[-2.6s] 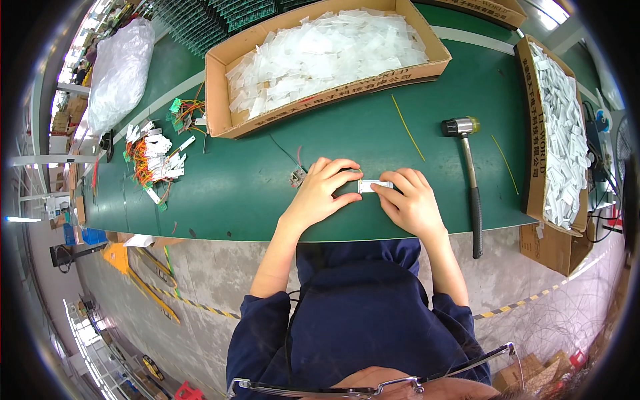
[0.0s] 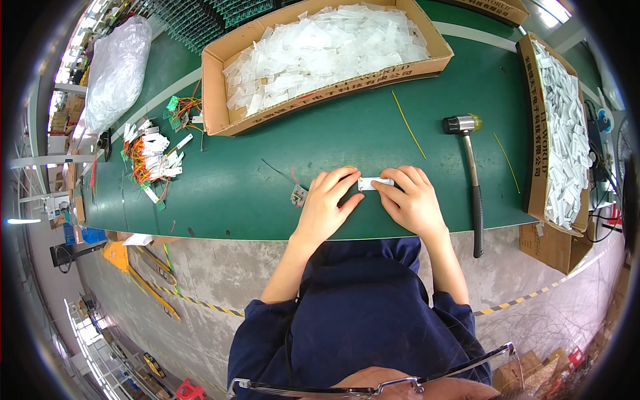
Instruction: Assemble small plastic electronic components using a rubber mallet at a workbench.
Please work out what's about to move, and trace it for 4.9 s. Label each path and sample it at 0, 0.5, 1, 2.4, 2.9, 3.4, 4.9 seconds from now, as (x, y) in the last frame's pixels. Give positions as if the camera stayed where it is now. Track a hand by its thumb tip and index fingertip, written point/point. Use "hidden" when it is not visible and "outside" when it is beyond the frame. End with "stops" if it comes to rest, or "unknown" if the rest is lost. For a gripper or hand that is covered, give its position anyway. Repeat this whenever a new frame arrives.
translucent plastic cover: hidden hidden hidden (428, 193) (422, 196) (375, 182) (380, 183)
right hand: (385, 195)/(378, 183) (385, 192)/(381, 183) (390, 131)/(384, 123) (438, 189)/(420, 173) (433, 203)/(423, 185) (387, 189)/(381, 177) (426, 183)/(428, 168)

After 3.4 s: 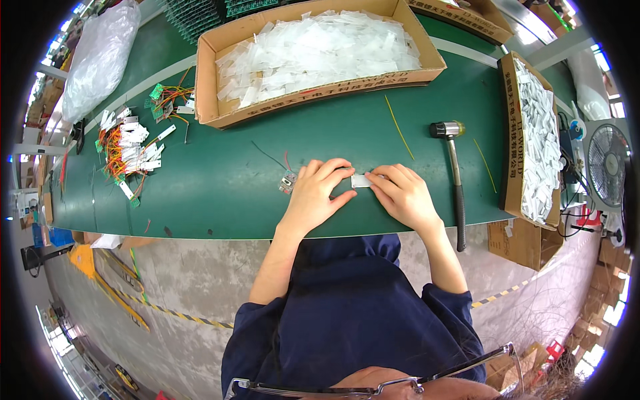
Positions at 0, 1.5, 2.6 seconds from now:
rubber mallet: (456, 174) (456, 174) (411, 209)
right hand: (375, 188)/(371, 176) (412, 182)/(415, 168) (429, 240)/(432, 221)

